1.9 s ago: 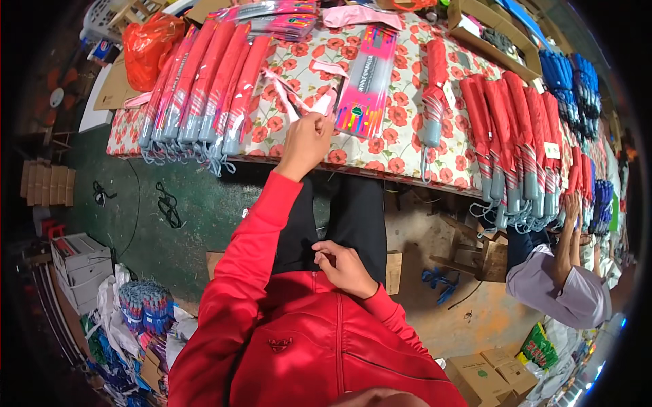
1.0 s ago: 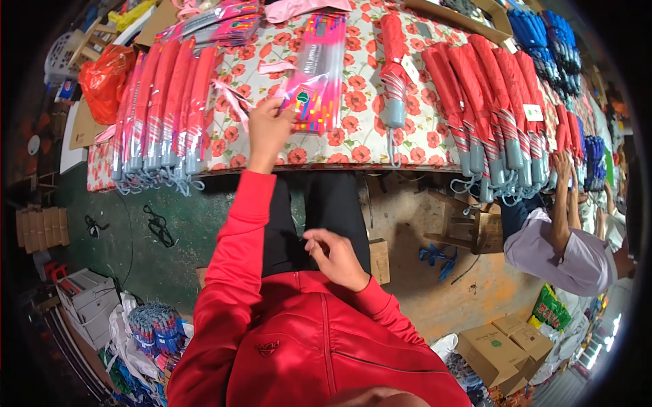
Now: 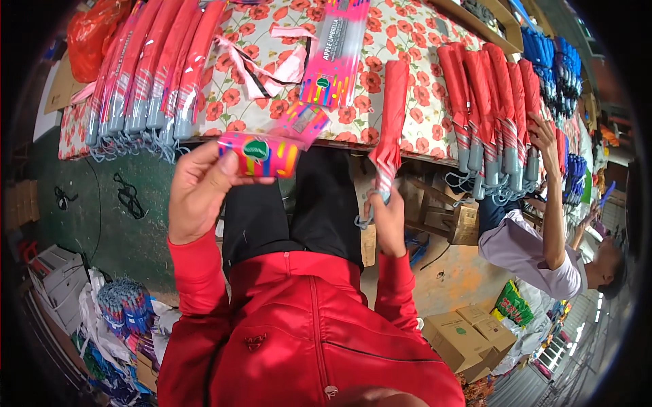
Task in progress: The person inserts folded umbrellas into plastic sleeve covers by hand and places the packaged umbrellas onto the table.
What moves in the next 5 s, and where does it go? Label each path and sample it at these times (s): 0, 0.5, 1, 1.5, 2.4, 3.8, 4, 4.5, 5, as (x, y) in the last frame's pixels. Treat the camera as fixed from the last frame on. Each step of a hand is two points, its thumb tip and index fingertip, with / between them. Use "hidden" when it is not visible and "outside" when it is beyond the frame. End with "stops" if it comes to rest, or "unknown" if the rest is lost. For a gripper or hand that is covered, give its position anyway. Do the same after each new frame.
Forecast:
red folded umbrella with grey handle: (390, 132) (312, 183) (286, 190) (277, 189) (283, 192) (283, 187) (284, 216) (270, 193) (259, 148)
pink printed plastic sleeve: (277, 140) (136, 121) (138, 147) (142, 143) (222, 91) (217, 95) (191, 125) (184, 87) (226, 117)
left hand: (231, 157)/(246, 151) (140, 110)/(155, 106) (130, 128)/(148, 121) (134, 128)/(149, 118) (213, 113)/(210, 87) (202, 121)/(204, 101) (206, 163)/(228, 118) (191, 159)/(238, 101) (282, 212)/(300, 163)
right hand: (372, 196)/(371, 185) (344, 272)/(354, 253) (337, 270)/(345, 252) (331, 264)/(338, 247) (335, 261)/(343, 240) (339, 256)/(327, 253) (343, 274)/(328, 281) (321, 269)/(307, 264) (305, 250)/(297, 235)

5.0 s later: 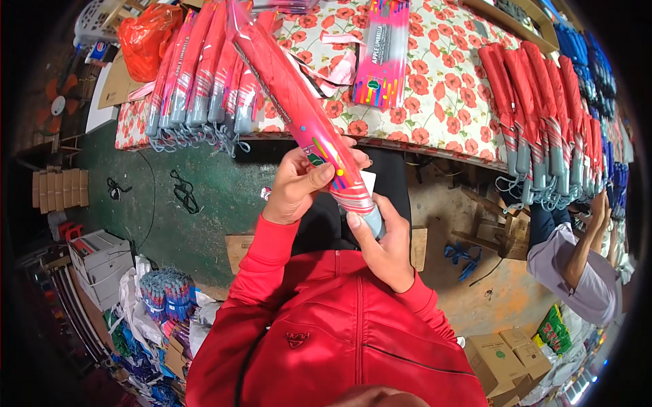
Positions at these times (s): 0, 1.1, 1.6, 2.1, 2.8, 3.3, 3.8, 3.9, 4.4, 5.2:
red folded umbrella with grey handle: (314, 132) (315, 201) (315, 208) (310, 199) (322, 197) (345, 186) (319, 170) (322, 166) (286, 171) (260, 179)
pink printed plastic sleeve: (285, 92) (253, 116) (254, 122) (240, 124) (288, 138) (315, 125) (265, 116) (282, 113) (214, 128) (204, 143)
left hand: (331, 182)/(349, 145) (287, 149)/(297, 141) (285, 158)/(302, 145) (276, 153)/(292, 141) (311, 164)/(319, 154) (363, 178)/(356, 165) (321, 148)/(312, 134) (337, 159)/(331, 141) (266, 143)/(261, 133) (257, 165)/(259, 158)
right hand: (351, 223)/(345, 211) (342, 202)/(323, 217) (343, 192)/(328, 191) (354, 199)/(340, 193) (329, 218)/(330, 199) (360, 208)/(359, 192) (365, 218)/(371, 207) (362, 221)/(361, 219) (340, 217)/(350, 205) (309, 224)/(315, 220)

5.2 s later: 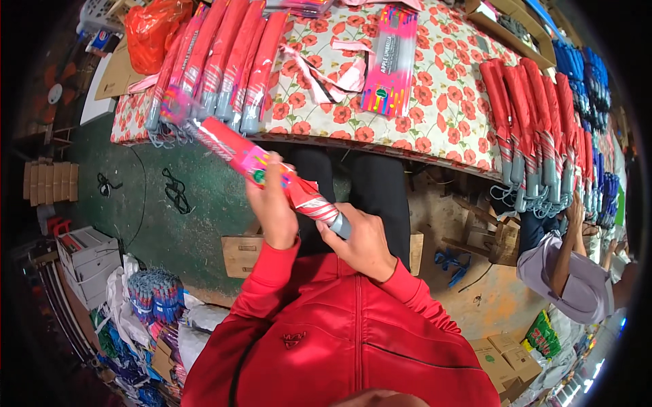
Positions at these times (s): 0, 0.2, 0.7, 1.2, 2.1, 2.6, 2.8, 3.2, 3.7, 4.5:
red folded umbrella with grey handle: (275, 178) (292, 164) (287, 165) (272, 176) (349, 106) (273, 75) (291, 69) stops
pink printed plastic sleeve: (219, 137) (274, 139) (270, 148) (251, 160) (344, 85) (273, 63) (296, 53) stops
left hand: (276, 163)/(277, 157) (324, 188)/(326, 178) (304, 179)/(305, 166) (278, 172)/(275, 159) (339, 206)/(323, 154) (274, 106)/(260, 85) (357, 139)/(353, 118) (395, 276)/(397, 260) (421, 206)/(420, 197) (378, 95)/(368, 100)
right hand: (325, 225)/(330, 221) (333, 222)/(325, 232) (327, 222)/(337, 207) (334, 250)/(333, 236) (331, 251)/(332, 232) (339, 247)/(341, 232) (343, 244)/(343, 233) (346, 234)/(346, 221) (343, 239)/(343, 226) (369, 227)/(370, 213)

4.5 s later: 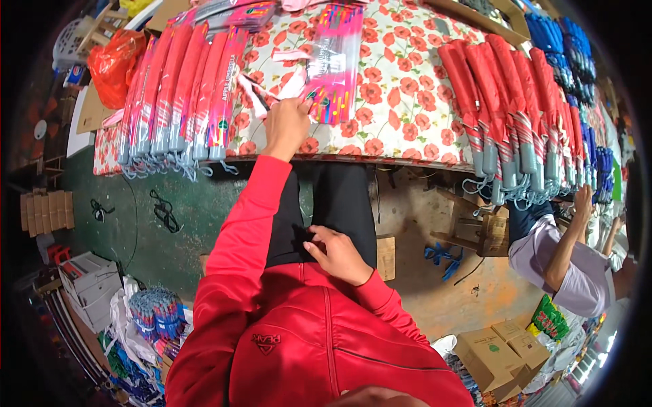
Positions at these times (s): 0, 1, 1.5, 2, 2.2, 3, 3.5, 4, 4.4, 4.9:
pink printed plastic sleeve: (332, 63) (339, 69) (280, 131) (233, 171) (231, 172) (147, 163) (152, 182) (170, 177) stops
red folded umbrella with grey handle: (465, 104) (465, 104) (461, 96) (443, 117) (427, 137) (270, 215) (278, 217) (281, 220) (283, 218) (269, 221)
left hand: (308, 108)/(299, 114) (313, 107)/(313, 102) (228, 161)/(237, 125) (217, 194)/(230, 171) (207, 189)/(220, 168) (131, 174)/(140, 161) (133, 188)/(144, 181) (161, 186)/(170, 175) (170, 192)/(171, 181) (181, 200)/(174, 173)
right hand: (311, 246)/(313, 231) (423, 186)/(432, 170) (459, 152)/(478, 140) (426, 172)/(439, 164) (399, 183)/(397, 182) (326, 290)/(331, 270) (337, 282)/(339, 264) (333, 278)/(334, 261) (335, 277)/(337, 259) (313, 291)/(319, 274)

